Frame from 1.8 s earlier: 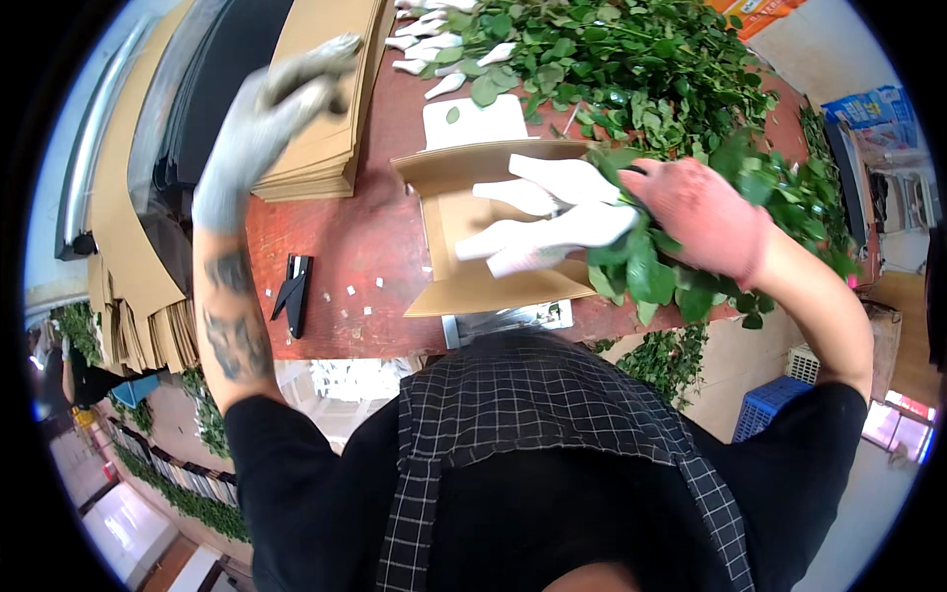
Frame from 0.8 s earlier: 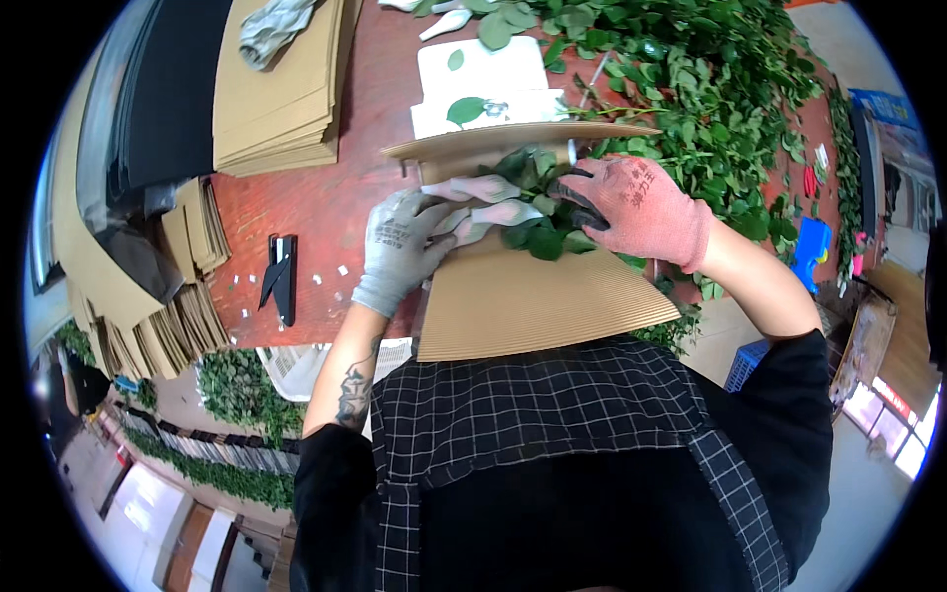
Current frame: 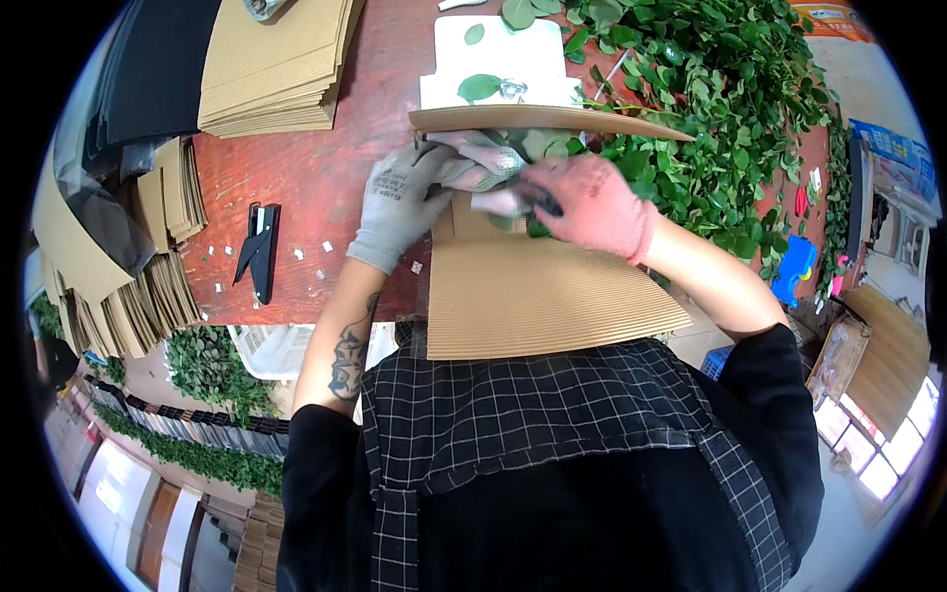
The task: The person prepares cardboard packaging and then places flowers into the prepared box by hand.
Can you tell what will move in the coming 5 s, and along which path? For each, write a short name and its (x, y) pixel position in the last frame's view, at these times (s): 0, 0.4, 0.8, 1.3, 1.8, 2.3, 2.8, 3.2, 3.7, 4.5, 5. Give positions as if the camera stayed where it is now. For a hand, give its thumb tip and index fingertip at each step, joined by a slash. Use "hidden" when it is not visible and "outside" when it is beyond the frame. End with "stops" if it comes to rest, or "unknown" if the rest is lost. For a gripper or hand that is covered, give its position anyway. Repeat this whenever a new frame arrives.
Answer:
white mesh bud sleeve: (500, 201) (494, 208) (477, 222) (486, 216) (473, 229) (477, 225) (388, 206) (360, 227) stops
white mesh bud sleeve: hidden hidden hidden hidden hidden (486, 199) (486, 199) (486, 199) (472, 202) (394, 198) (345, 197)
left hand: (451, 189)/(447, 155) (441, 192)/(437, 156) (438, 182)/(440, 160) (471, 209)/(475, 187) (476, 204)/(476, 186) (452, 230)/(447, 221) (376, 222)/(383, 201) (462, 245)/(472, 231) (464, 241)/(475, 230) (370, 202)/(383, 176) (450, 223)/(478, 214)
right hand: (536, 206)/(528, 184) (534, 204)/(522, 187) (529, 224)/(510, 201) (534, 234)/(535, 218) (509, 237)/(509, 217) (523, 232)/(521, 214) (519, 231)/(511, 216) (524, 213)/(520, 192) (514, 208)/(504, 192) (515, 206)/(499, 191) (517, 195)/(509, 171)

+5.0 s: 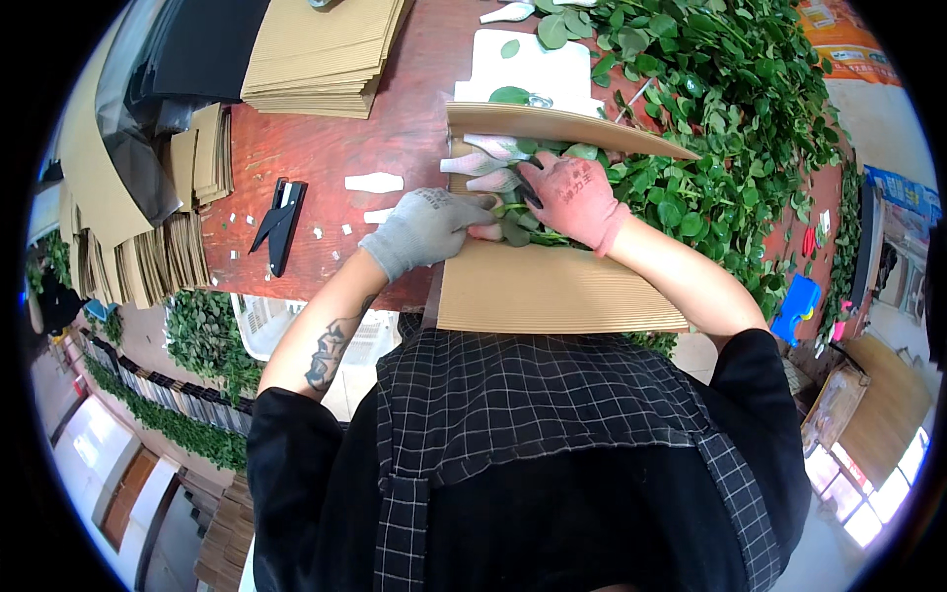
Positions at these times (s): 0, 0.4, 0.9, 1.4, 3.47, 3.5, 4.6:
bunch of pink roses: (562, 185) (563, 185) (568, 191) (559, 194) (569, 209) stops
white mesh bud sleeve: (493, 181) (493, 181) (471, 182) (401, 126) stops
left hand: (465, 223)/(493, 218) (470, 224)/(494, 212) (433, 185)/(442, 172) (494, 227)/(498, 202) (487, 228)/(505, 176) (488, 228)/(505, 176) (502, 231)/(509, 181)
right hand: (531, 204)/(526, 180) (522, 197)/(514, 176) (526, 192)/(513, 171) (528, 197)/(516, 176) (604, 189)/(600, 161) (606, 187)/(602, 162) (520, 151)/(519, 137)

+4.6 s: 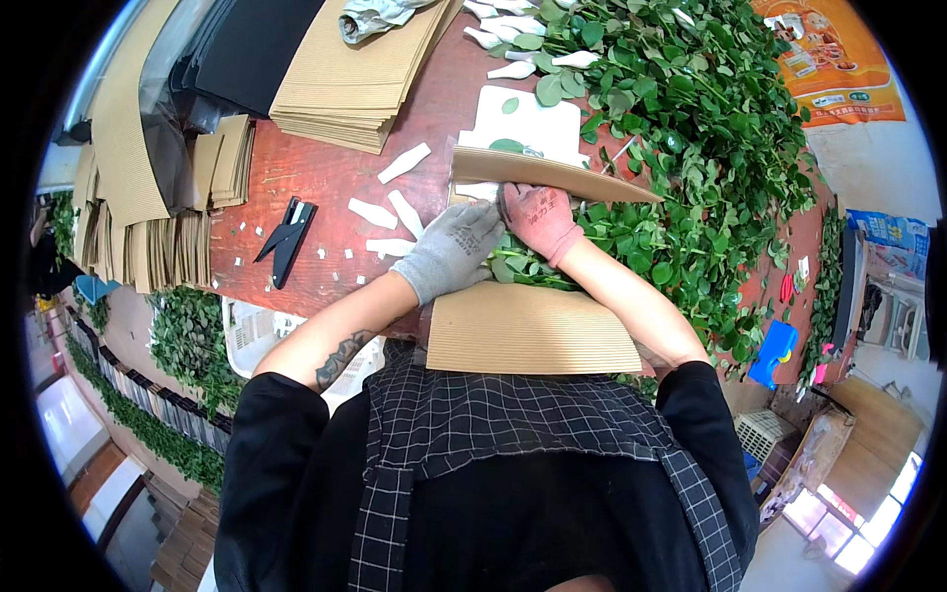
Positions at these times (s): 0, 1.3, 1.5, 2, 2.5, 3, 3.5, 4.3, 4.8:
bunch of pink roses: (555, 252) (531, 257) (526, 259) (526, 263) (523, 260) (536, 262) (541, 256) (567, 245) (567, 245)
white mesh bud sleeve: (476, 191) (476, 191) (477, 187) (469, 188) (391, 178) stops
left hand: (490, 270)/(500, 224) (482, 263)/(497, 223) (454, 208)/(458, 190) (444, 190)/(443, 183) (436, 221)/(445, 201) (474, 254)/(489, 223) (447, 214)/(464, 202) (433, 263)/(456, 260) (444, 271)/(458, 263)
right hand: (512, 197)/(512, 185) (507, 207)/(499, 197) (504, 206)/(498, 197) (507, 203)/(505, 193) (506, 202)/(501, 193) (516, 206)/(498, 188) (511, 233)/(510, 217) (628, 320)/(618, 308) (640, 329)/(635, 317)

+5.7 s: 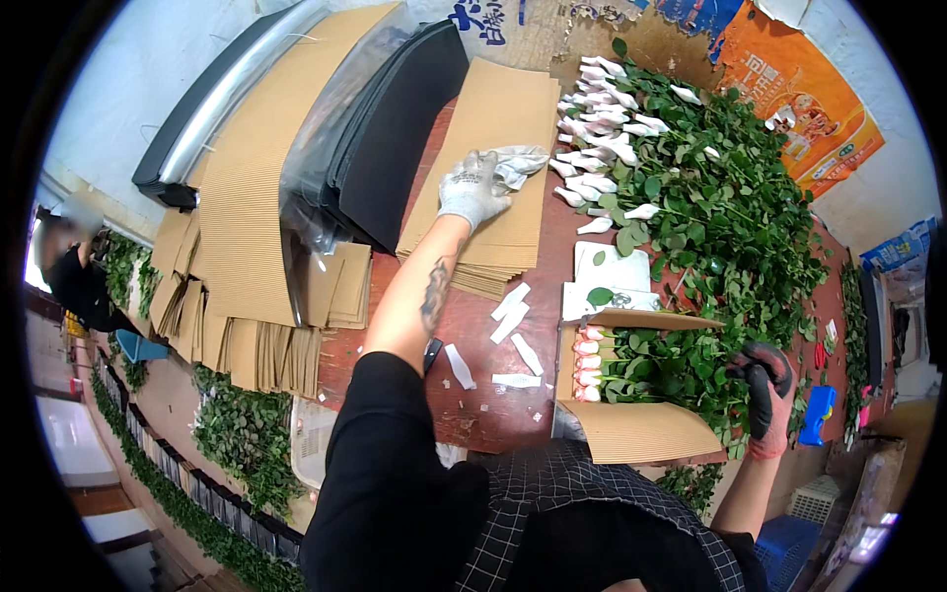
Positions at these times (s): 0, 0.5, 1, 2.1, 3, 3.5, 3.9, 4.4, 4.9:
crumpled gray glove: (513, 166) (388, 114) (419, 152) stops
large corrugated cardboard sheet: (496, 155) (496, 155) (490, 177) (493, 170) (492, 169) (524, 164) (514, 248) (663, 296) (623, 321)
left hand: (499, 190)/(484, 162) (454, 190)/(431, 163) (480, 292)/(460, 258) (473, 294)/(460, 255) (476, 295)/(462, 255) (472, 288)/(446, 255) (477, 307)/(475, 263) (604, 303)/(591, 270) (560, 363)/(549, 382)
right hand: (756, 369)/(753, 350) (575, 280)/(561, 250) (544, 250)/(516, 221) (531, 239)/(506, 222) (484, 253)/(455, 226) (562, 240)/(541, 229) (622, 289)/(620, 215) (715, 359)/(710, 321) (657, 386)/(664, 371)

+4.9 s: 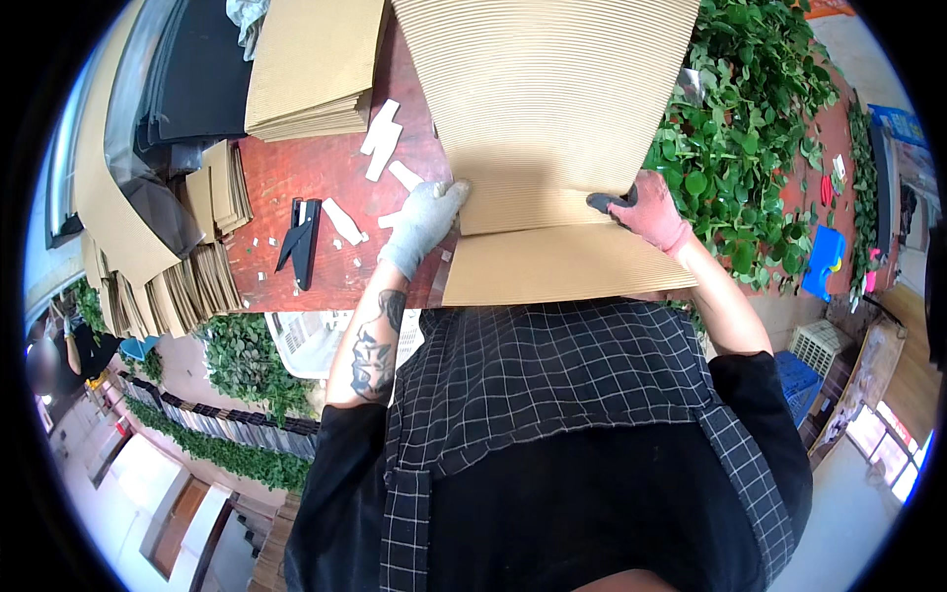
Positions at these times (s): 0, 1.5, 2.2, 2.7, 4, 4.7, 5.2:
large corrugated cardboard sheet: (545, 118) (554, 110) (551, 69) (526, 83) (537, 103) (529, 100) (516, 74)
small cardboard strip: hidden hidden (208, 190) (499, 192) (508, 178) (497, 179) (507, 150)
left hand: (464, 186)/(460, 211) (394, 69)/(396, 41) (242, 205)/(191, 208) (482, 204)/(470, 150) (472, 220)/(453, 183) (466, 219)/(452, 184) (499, 204)/(498, 155)
right hand: (606, 202)/(613, 181) (523, 220)/(493, 193) (523, 226)/(483, 179) (513, 230)/(479, 166) (525, 177)/(539, 182) (522, 180)/(548, 188) (527, 206)/(528, 177)

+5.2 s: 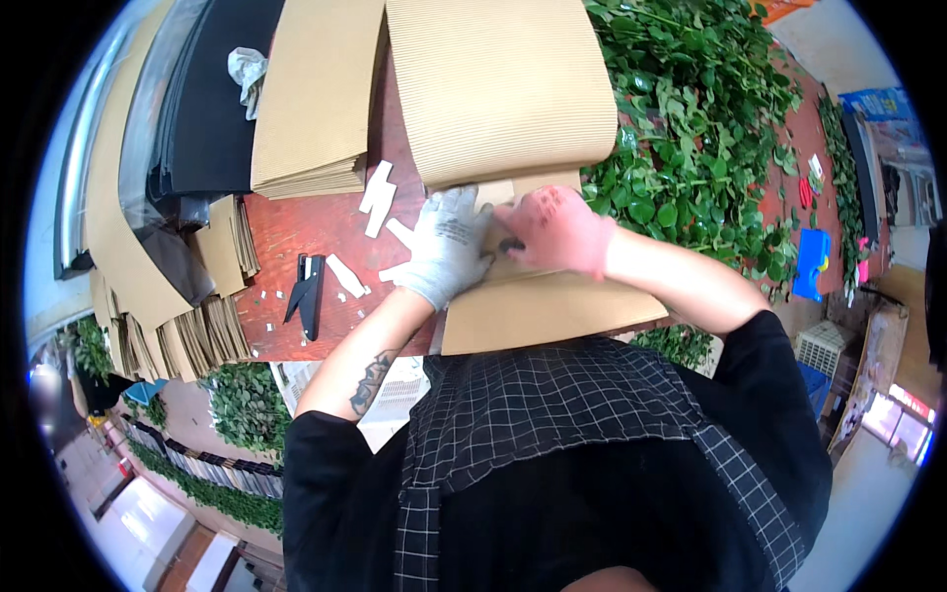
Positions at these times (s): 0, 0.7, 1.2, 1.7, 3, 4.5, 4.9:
large corrugated cardboard sheet: (500, 126) (516, 175) (503, 149) (513, 166) stops
small cardboard strip: (496, 200) (505, 233) (500, 236) (499, 222) stops
left hand: (491, 251)/(488, 205) (490, 260)/(486, 212) (493, 249)/(481, 220) (512, 249)/(517, 225) (538, 3)/(548, 7) (608, 82)/(600, 48) (742, 48)/outside
right hand: (516, 251)/(516, 224) (476, 161)/(470, 156) outside outside outside unknown

